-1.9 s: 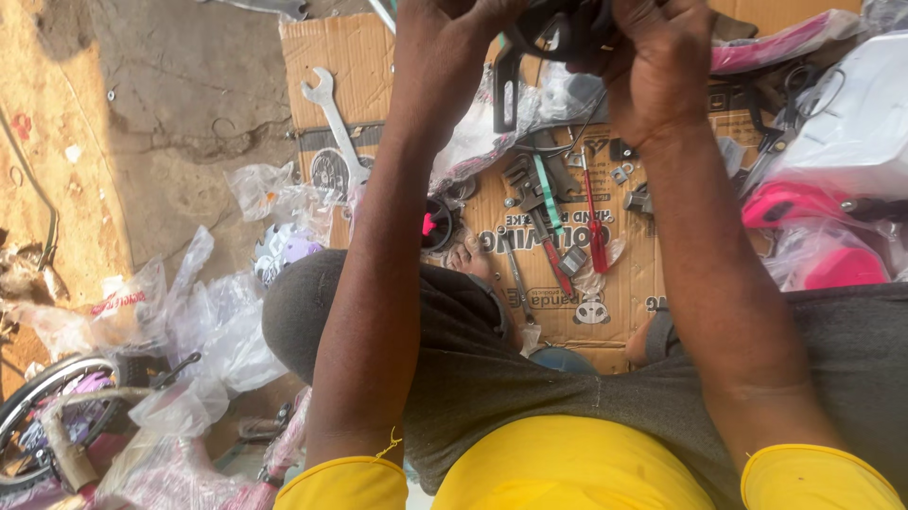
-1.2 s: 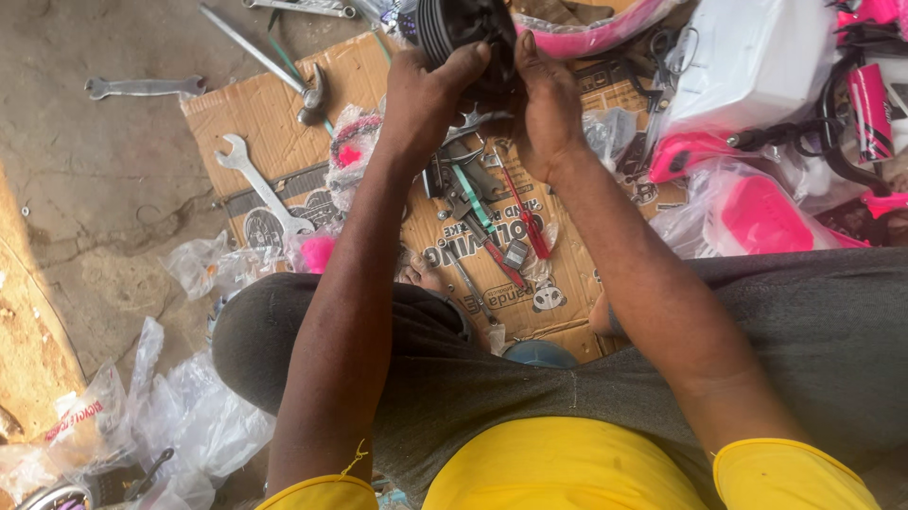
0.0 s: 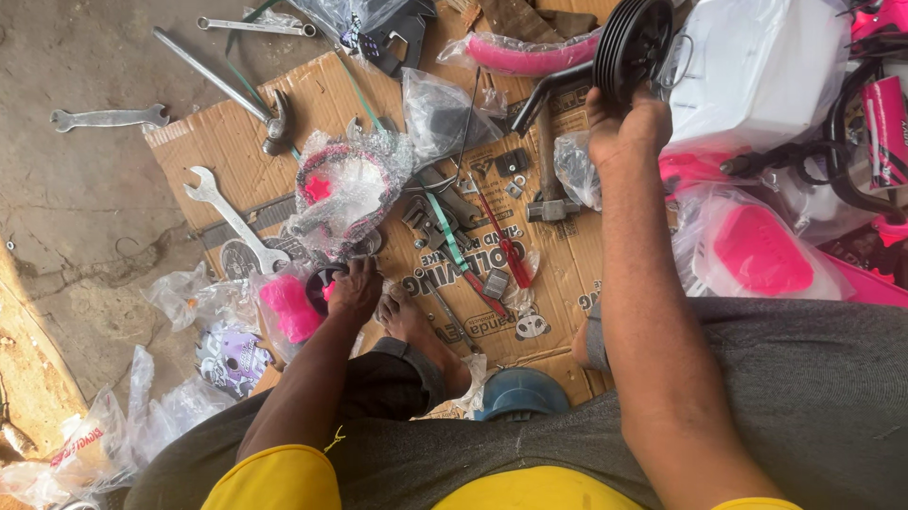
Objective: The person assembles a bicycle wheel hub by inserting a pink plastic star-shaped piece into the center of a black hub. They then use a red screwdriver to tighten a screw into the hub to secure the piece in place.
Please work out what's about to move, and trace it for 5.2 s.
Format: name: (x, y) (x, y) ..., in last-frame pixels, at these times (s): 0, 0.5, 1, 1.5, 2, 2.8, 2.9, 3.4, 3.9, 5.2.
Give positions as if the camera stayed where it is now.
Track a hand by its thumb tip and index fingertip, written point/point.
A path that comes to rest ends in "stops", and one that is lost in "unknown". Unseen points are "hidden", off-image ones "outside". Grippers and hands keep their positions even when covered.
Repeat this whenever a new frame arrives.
black training wheel with bracket: (633, 50) (686, 86) (685, 107) (515, 166) (475, 218) stops
black spoked plastic wheel: (329, 289) (391, 268) (442, 272) (429, 268) (446, 217) (424, 172) (418, 189) (431, 167) (441, 175) (437, 157)
pink star-shaped hub cap: (329, 290) (383, 268) (401, 272) (419, 276) (424, 253) (440, 182) (430, 199) (441, 171) (452, 175) hidden
left hand: (373, 286)/(374, 278) (405, 259)/(398, 237) (461, 276)/(461, 237) (436, 277)/(436, 259) (455, 237)/(437, 213) (416, 193)/(405, 180) (409, 213)/(397, 192) (401, 163)/(408, 153) (419, 169)/(434, 156) (339, 137)/(411, 93)
right hand: (645, 78)/(631, 60) (722, 57)/(701, 57) (705, 85)/(685, 75) (526, 169)/(522, 158) (540, 199)/(584, 169) (445, 173)/(461, 138) (442, 185)/(465, 158) (431, 214)/(443, 162) (439, 207)/(448, 161) (442, 226)/(432, 220)

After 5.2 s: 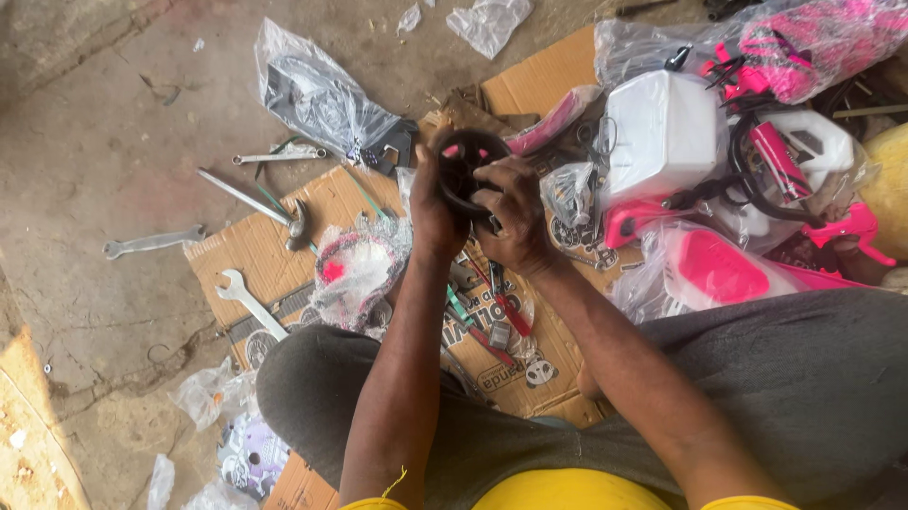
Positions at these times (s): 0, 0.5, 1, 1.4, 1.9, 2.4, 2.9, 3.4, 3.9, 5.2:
black spoked plastic wheel: (472, 170) (472, 168) (506, 140) (488, 155) (486, 156) (459, 160) (480, 164) (489, 168) (491, 170) (549, 202)
pink star-shaped hub cap: hidden hidden (509, 141) (490, 155) (489, 156) (464, 158) (484, 164) (485, 169) (497, 164) hidden
red screwdriver: (511, 312) (511, 312) (511, 312) (511, 312) (511, 299) (539, 252) (565, 202) (562, 205) (561, 206) (619, 243)
left hand: (413, 152)/(453, 127) (422, 148)/(454, 120) (444, 146)/(476, 122) (467, 147)/(473, 141) (467, 145)/(466, 141) (439, 146)/(440, 146) (466, 154)/(467, 148) (473, 152)/(476, 151) (466, 155)/(478, 152) (573, 203)/(547, 188)
right hand: (483, 209)/(480, 193) (473, 209)/(498, 173) (548, 135)/(523, 137) (545, 155)/(522, 165) (508, 306)/(515, 289) (544, 265)/(550, 258) (577, 217)/(575, 198) (583, 224)/(579, 202) (573, 221)/(573, 196) (565, 193)/(550, 203)

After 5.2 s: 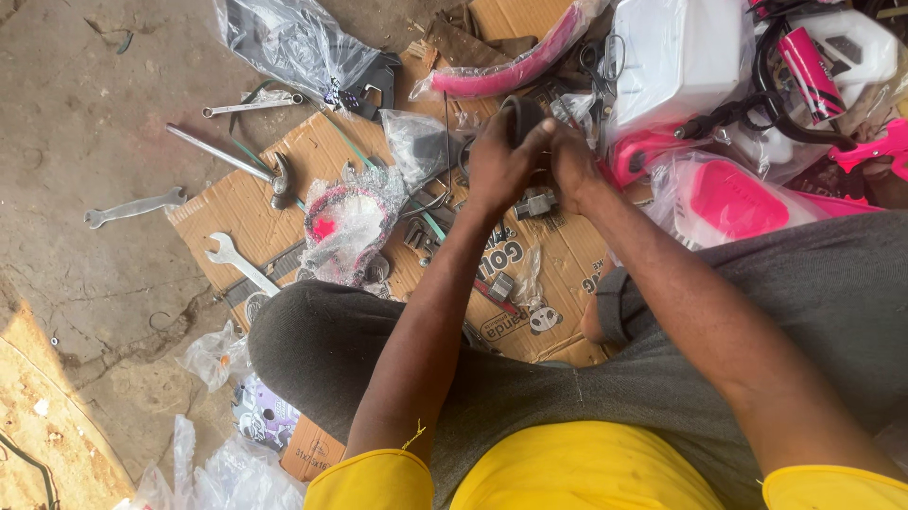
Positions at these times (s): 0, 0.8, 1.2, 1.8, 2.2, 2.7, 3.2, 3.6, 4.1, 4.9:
black training wheel with bracket: (482, 158) (482, 158) (490, 155) (652, 46) (622, 75) stops
black spoked plastic wheel: (522, 130) (436, 124) (425, 147) (457, 131) (451, 125) (437, 139) (462, 113) (482, 137) (493, 134) (491, 127)
black slotted metal bracket: hidden hidden hidden (570, 79) (570, 79) (531, 86) (599, 9) (583, 96) (571, 97) (565, 61)
left hand: (546, 129)/(520, 115) (432, 103)/(431, 97) (428, 125)/(425, 123) (457, 109)/(455, 108) (439, 100)/(443, 104) (414, 115)/(422, 123) (432, 97)/(445, 81) (448, 112)/(459, 101) (461, 109)/(472, 111) (475, 103)/(466, 105)
right hand: (540, 119)/(525, 132) (525, 211)/(540, 197) (499, 152)/(504, 155) (659, 51)/(635, 59) (515, 98)/(511, 97) (538, 80)/(539, 73) outside (582, 89)/(581, 81) (566, 95)/(563, 86) (576, 89)/(500, 97)

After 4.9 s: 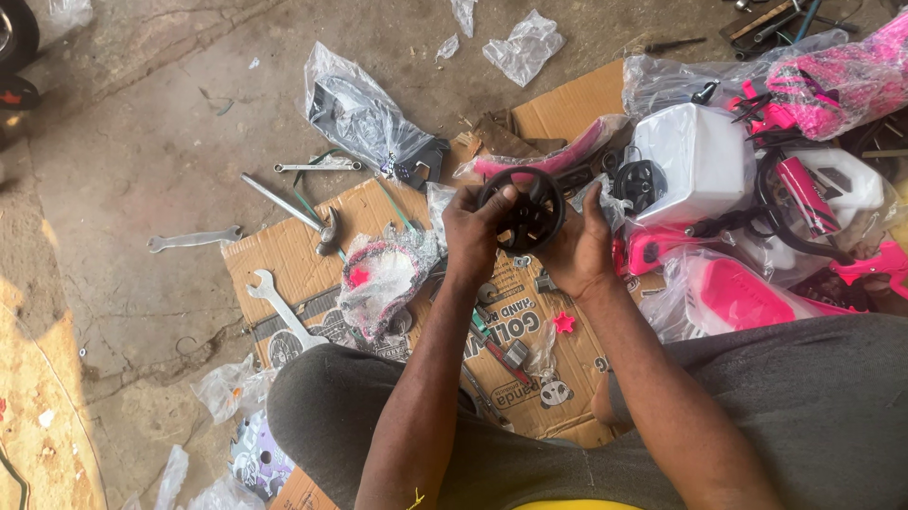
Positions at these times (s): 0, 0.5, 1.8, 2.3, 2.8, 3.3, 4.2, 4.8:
black spoked plastic wheel: (521, 210) (531, 199) (567, 215) (567, 212) (601, 202) (590, 223) (505, 186) (488, 173)
black slotted metal bracket: (586, 166) (583, 142) hidden hidden hidden hidden (497, 268) (479, 230)
left hand: (510, 189)/(501, 190) (526, 197)/(514, 179) (541, 232)/(553, 194) (541, 242)/(544, 217) (565, 243)/(585, 218) (564, 268)/(575, 262) (477, 194)/(495, 199) (443, 166)/(468, 166)
right hand: (595, 188)/(531, 187) (578, 187)/(550, 170) (613, 189)/(566, 178) (600, 175)/(573, 160) (585, 236)/(606, 160) (575, 245)/(588, 192) (562, 200)/(556, 200) (541, 262)/(540, 257)

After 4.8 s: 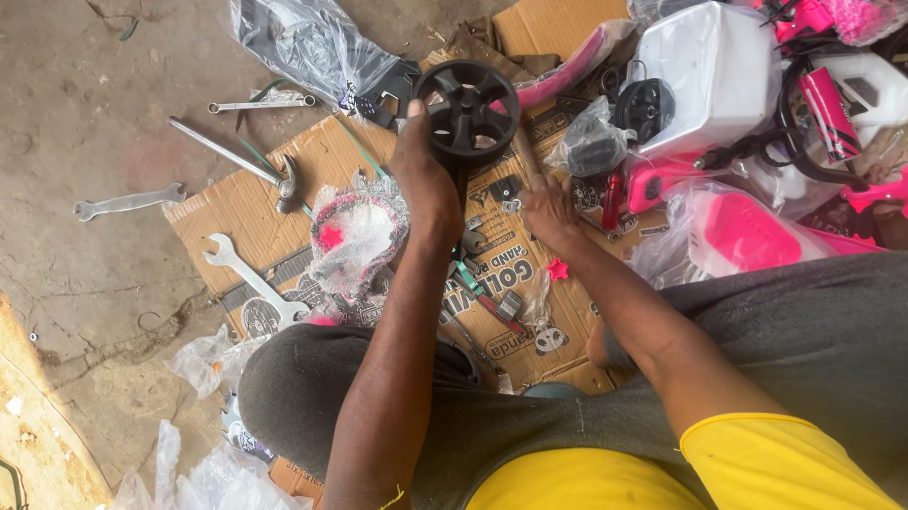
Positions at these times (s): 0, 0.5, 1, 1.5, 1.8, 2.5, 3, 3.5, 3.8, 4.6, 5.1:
black spoked plastic wheel: (465, 113) (471, 100) (448, 112) (464, 129) (475, 136) (511, 131) (491, 131) (466, 141) (469, 150) (378, 174) (456, 154)
black slotted metal bracket: (460, 191) (463, 176) (462, 199) (461, 223) (451, 224) (428, 228) hidden hidden hidden (386, 291) (405, 277)
small metal washer: hidden hidden hidden hidden (501, 205) (511, 124) (489, 126) (464, 137) (467, 146) (376, 170) (455, 149)
small metal nut: hidden hidden hidden hidden hidden hidden (503, 205) (503, 205) (497, 202) (487, 186) (470, 162)
left hand: (409, 108)/(439, 103) (424, 102)/(446, 101) (408, 120)/(419, 112) (412, 123)/(433, 121) (410, 113)/(441, 116) (462, 100)/(485, 100) (432, 109)/(458, 117) (405, 119)/(437, 125) (413, 124)/(442, 132) (302, 188)/(336, 171) (386, 142)/(400, 125)
right hand: (526, 204)/(525, 198) (512, 205)/(508, 208) (510, 201)/(509, 195) (513, 206)/(513, 195) (517, 202)/(518, 199) (515, 122)/(517, 104) (544, 108)/(542, 103) (513, 207)/(515, 204) (502, 204)/(509, 196) (437, 134)/(429, 127) (496, 149)/(485, 138)

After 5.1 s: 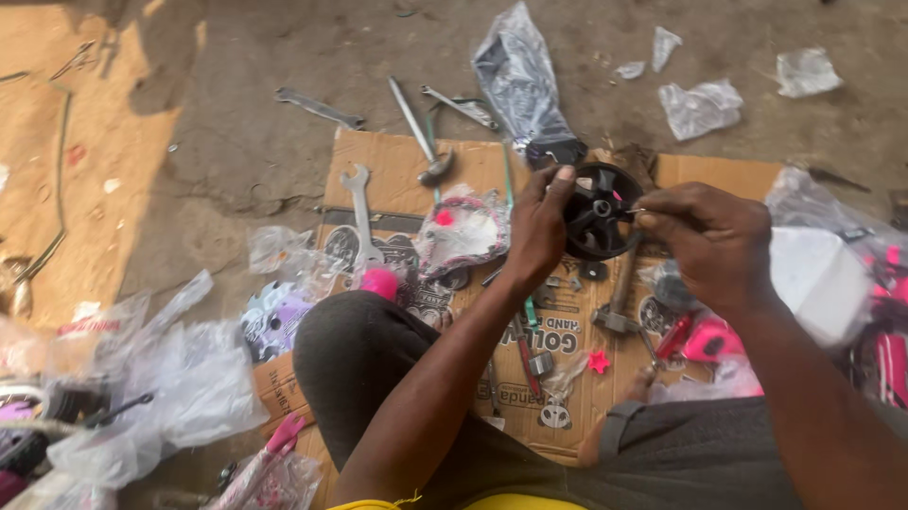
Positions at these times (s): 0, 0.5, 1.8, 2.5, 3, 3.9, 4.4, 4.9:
black spoked plastic wheel: (600, 211) (655, 242) (654, 240) (647, 251) (645, 240) (643, 215) (639, 208) (635, 216)
small metal nut: (634, 211) (674, 226) (678, 226) (657, 246) (656, 237) (655, 215) (647, 207) (644, 217)
left hand: (565, 170)/(570, 170) (637, 171)/(651, 208) (650, 179)/(639, 220) (645, 249)/(650, 204) (633, 236)/(638, 197) (640, 226)/(625, 192) (624, 217)/(619, 172) (639, 212)/(625, 176)
right hand: (649, 218)/(647, 206) (682, 239)/(686, 225) (684, 237)/(685, 205) (685, 230)/(676, 224) (691, 228)/(684, 225) (682, 230)/(683, 218) (653, 235)/(671, 210) (664, 229)/(655, 215)

